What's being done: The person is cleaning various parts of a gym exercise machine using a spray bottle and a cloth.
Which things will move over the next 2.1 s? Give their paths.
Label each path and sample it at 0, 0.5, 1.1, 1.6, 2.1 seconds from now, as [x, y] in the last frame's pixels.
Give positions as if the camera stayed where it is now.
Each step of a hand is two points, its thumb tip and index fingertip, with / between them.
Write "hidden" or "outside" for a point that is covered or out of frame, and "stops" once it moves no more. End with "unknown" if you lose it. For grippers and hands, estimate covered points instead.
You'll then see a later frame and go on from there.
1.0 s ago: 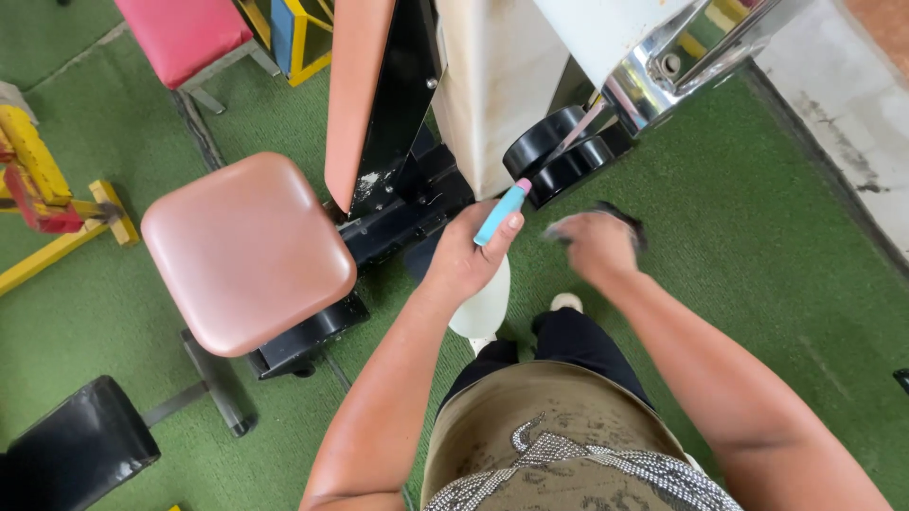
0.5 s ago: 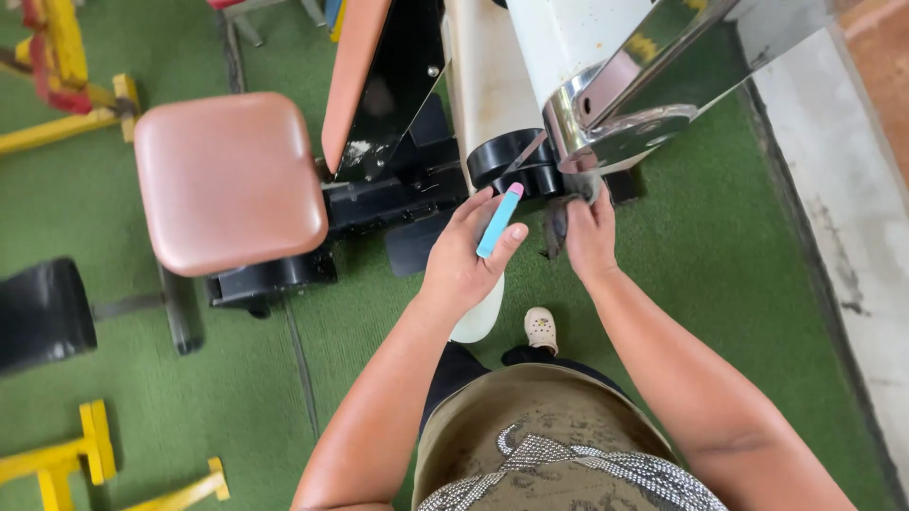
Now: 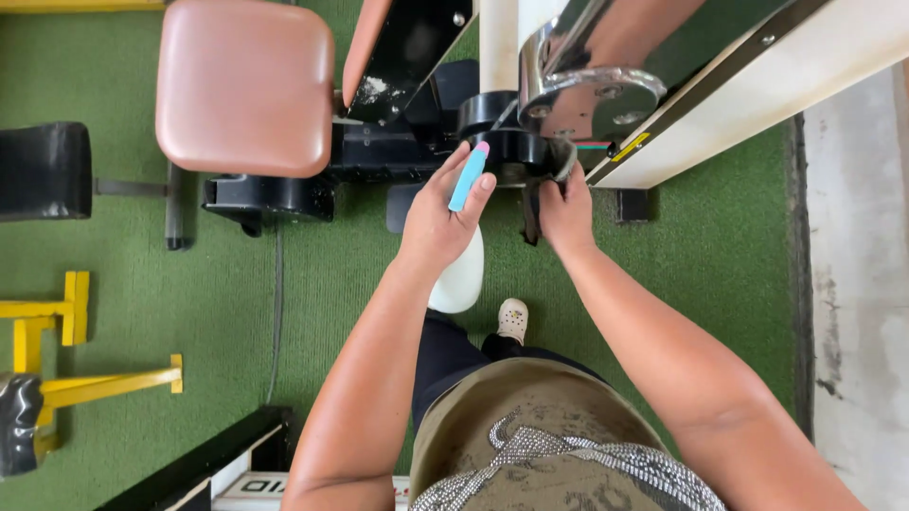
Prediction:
white spray bottle with blue trigger head: [460, 244] [467, 261] [421, 279] [372, 299] [491, 297]
dark grey cleaning cloth: [547, 185] [527, 202] [532, 197] [422, 176] [540, 204]
left hand: [489, 179]/[473, 154] [494, 192]/[476, 163] [441, 216]/[436, 190] [373, 240]/[376, 220] [506, 225]/[484, 211]
right hand: [546, 187]/[553, 153] [553, 162]/[531, 157] [535, 188]/[535, 168] [428, 221]/[404, 200] [562, 213]/[534, 213]

